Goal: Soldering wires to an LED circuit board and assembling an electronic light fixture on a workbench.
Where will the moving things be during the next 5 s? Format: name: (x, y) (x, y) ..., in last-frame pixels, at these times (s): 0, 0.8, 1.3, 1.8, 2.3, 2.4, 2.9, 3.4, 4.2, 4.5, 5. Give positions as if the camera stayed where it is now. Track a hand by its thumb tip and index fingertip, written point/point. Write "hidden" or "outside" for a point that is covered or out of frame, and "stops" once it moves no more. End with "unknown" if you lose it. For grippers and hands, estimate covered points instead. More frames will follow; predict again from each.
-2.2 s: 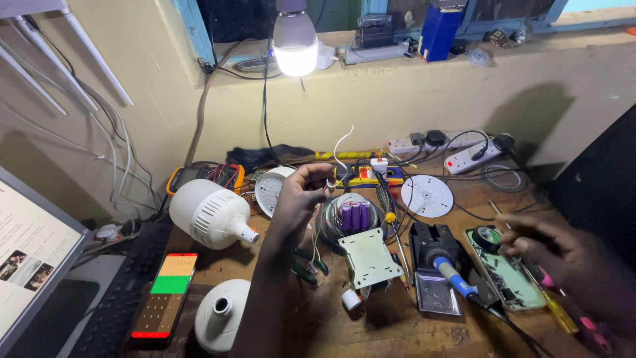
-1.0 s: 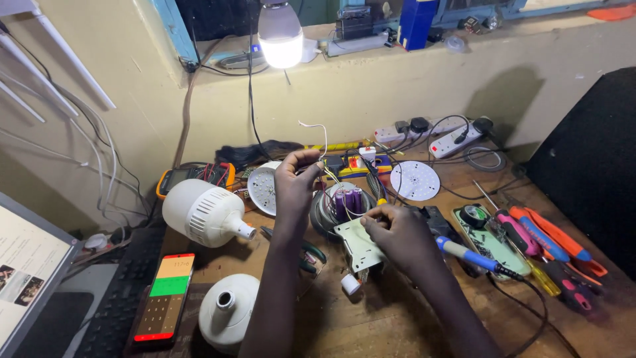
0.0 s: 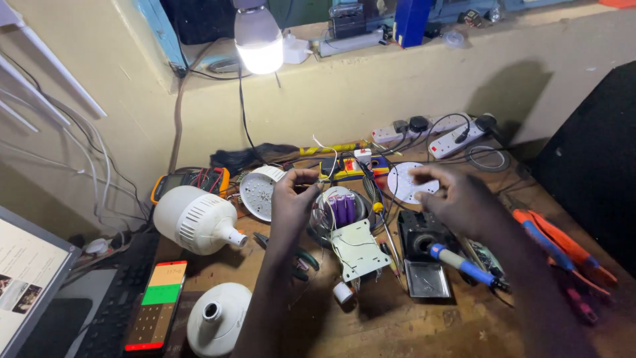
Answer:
round white LED board: (410, 183) (424, 156) (394, 218) (395, 231) (350, 251) (355, 244) stops
small green circuit board with wires: (321, 184) (322, 219) (322, 238) (301, 220) (300, 207) (301, 205) (359, 236) (367, 247) (363, 234) (350, 220) (343, 229)
left hand: (322, 187)/(319, 177) (331, 220)/(325, 207) (334, 236)/(325, 235) (303, 219)/(294, 207) (309, 209)/(301, 205) (311, 204)/(303, 202) (310, 222)/(302, 213) (364, 254)/(363, 250) (347, 235)/(351, 235) (327, 243)/(328, 240) (302, 227)/(311, 222)
right hand: (420, 201)/(413, 178) (433, 158)/(439, 154) (408, 219)/(421, 192) (418, 228)/(423, 203) (352, 248)/(356, 229) (320, 259)/(334, 232) (348, 230)/(339, 237) (343, 239)/(332, 227) (376, 225)/(366, 208) (404, 287)/(392, 287) (419, 297)/(425, 312)

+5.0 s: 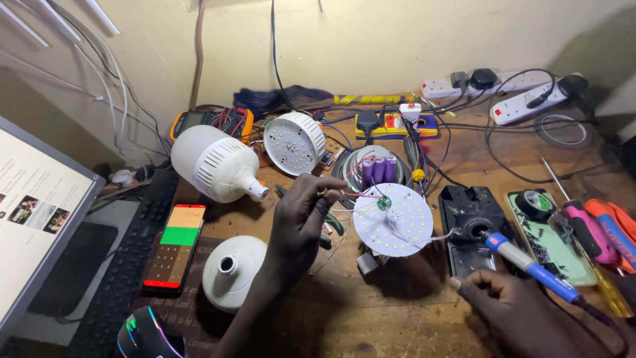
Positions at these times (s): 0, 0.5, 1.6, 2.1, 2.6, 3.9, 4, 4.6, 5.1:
small green circuit board with wires: (384, 203) (339, 243) (370, 258) (373, 257) (373, 256) (373, 257) stops
blue-handled soldering iron: (519, 259) (519, 259) (519, 259) (532, 269) hidden (458, 278) (455, 278) (454, 274) (440, 283)
left hand: (333, 193)/(344, 188) (315, 192)/(316, 186) (375, 228)/(369, 223) (374, 233)/(366, 224) stops
right hand: (454, 284)/(457, 301) (368, 247)/(362, 229) (474, 266)/(474, 273) (526, 255)/(535, 251) unknown

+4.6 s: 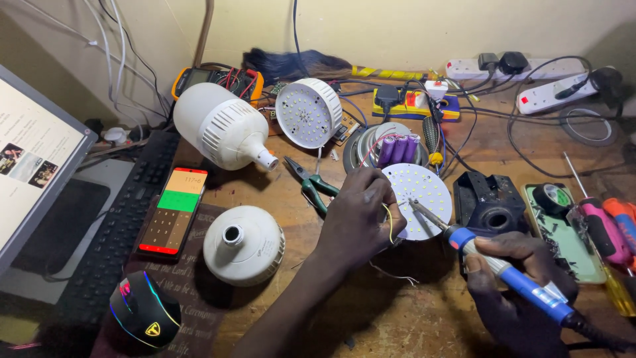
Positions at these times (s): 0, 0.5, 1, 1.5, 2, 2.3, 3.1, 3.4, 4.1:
small green circuit board with wires: (390, 240) (388, 241) (389, 242) (377, 226) (381, 241) (380, 244) stops
blue-handled soldering iron: (493, 263) (478, 271) (522, 266) (554, 249) (545, 240) (540, 252) (511, 255) (509, 255) (506, 260)
left hand: (393, 210)/(387, 203) (393, 213)/(387, 203) (394, 214)/(388, 204) (395, 217)/(402, 205) (402, 189)/(424, 167) (406, 191)/(415, 184) (405, 191)/(403, 188) stops
right hand: (477, 259)/(487, 244) (458, 265)/(469, 247) (502, 261)/(517, 240) (533, 240)/(545, 230) (520, 232)/(532, 222) (517, 245)/(526, 235) (491, 251)/(500, 242) (489, 252)/(496, 243) (484, 253)/(494, 246)

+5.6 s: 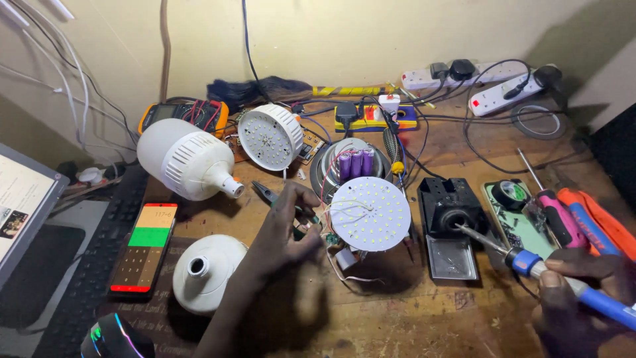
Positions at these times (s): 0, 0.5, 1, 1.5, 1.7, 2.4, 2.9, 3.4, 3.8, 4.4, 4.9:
round white LED board: (371, 214) (371, 214) (371, 214) (356, 219) (358, 216) (370, 221) (366, 222) (363, 219) (379, 198) (382, 160) (376, 132)
small green circuit board with wires: (331, 240) (323, 246) (304, 221) (299, 210) (304, 207) (297, 204) (293, 204) (301, 213) (293, 198) (302, 157) (302, 131)
blue-handled soldering iron: (561, 282) (480, 250) (481, 312) (481, 312) (481, 312) (481, 312) (481, 312) (481, 312) hidden hidden hidden
left hand: (323, 227)/(317, 204) (335, 261)/(325, 214) (312, 220)/(305, 200) (290, 207)/(291, 206) (289, 206)/(305, 198) (309, 206)/(310, 208) (305, 207)/(305, 202) (315, 213)/(312, 210) (298, 193)/(305, 197) (297, 143)/(304, 159) (298, 117)/(297, 137)
right hand: (544, 269)/(543, 269) (464, 244)/(491, 243) (401, 244)/(404, 250) (359, 214)/(361, 207) (334, 225)/(331, 215) (435, 187)/(446, 169) (392, 201)/(404, 191) (395, 204)/(397, 193) (423, 183)/(422, 166) (421, 134)/(423, 121) (406, 98)/(409, 88)

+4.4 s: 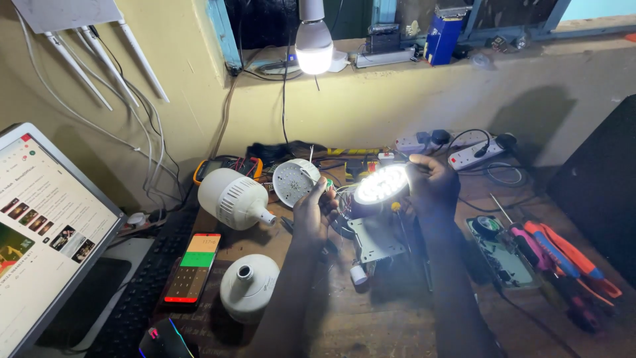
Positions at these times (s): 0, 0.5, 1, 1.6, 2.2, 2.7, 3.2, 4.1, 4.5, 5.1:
round white LED board: (383, 184) (378, 167) (368, 154) (372, 163) (374, 162) stops
small green circuit board with wires: (329, 185) (328, 170) stops
left hand: (325, 177)/(329, 189) (324, 162)/(322, 176) (324, 161)/(320, 173) (327, 162)/(321, 176) (331, 165)/(326, 177) stops
right hand: (407, 169)/(408, 162) (395, 147)/(397, 142) (390, 145)/(392, 137) (392, 149)/(393, 138) (394, 149)/(394, 138) (394, 148)/(393, 137) (394, 147)/(395, 137) (391, 147)/(395, 138) (399, 160)/(385, 137) (403, 167)/(383, 138)

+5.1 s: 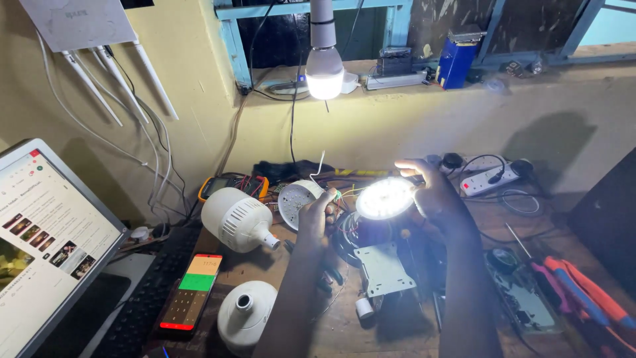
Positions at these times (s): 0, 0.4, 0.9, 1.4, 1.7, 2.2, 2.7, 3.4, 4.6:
left hand: (337, 188)/(332, 207) (338, 190)/(331, 205) (340, 189)/(332, 205) (337, 188)/(331, 203) (338, 189)/(332, 205) (334, 188)/(329, 206) (334, 188)/(329, 206) (334, 192)/(331, 203) (381, 112)/(411, 142)
right hand: (416, 198)/(395, 166) (419, 200)/(396, 161) (431, 199)/(405, 156) (434, 198)/(404, 153) (426, 192)/(407, 153) (420, 174)/(408, 175) (412, 176)/(408, 170) (410, 174)/(406, 167) (402, 178)/(393, 172)

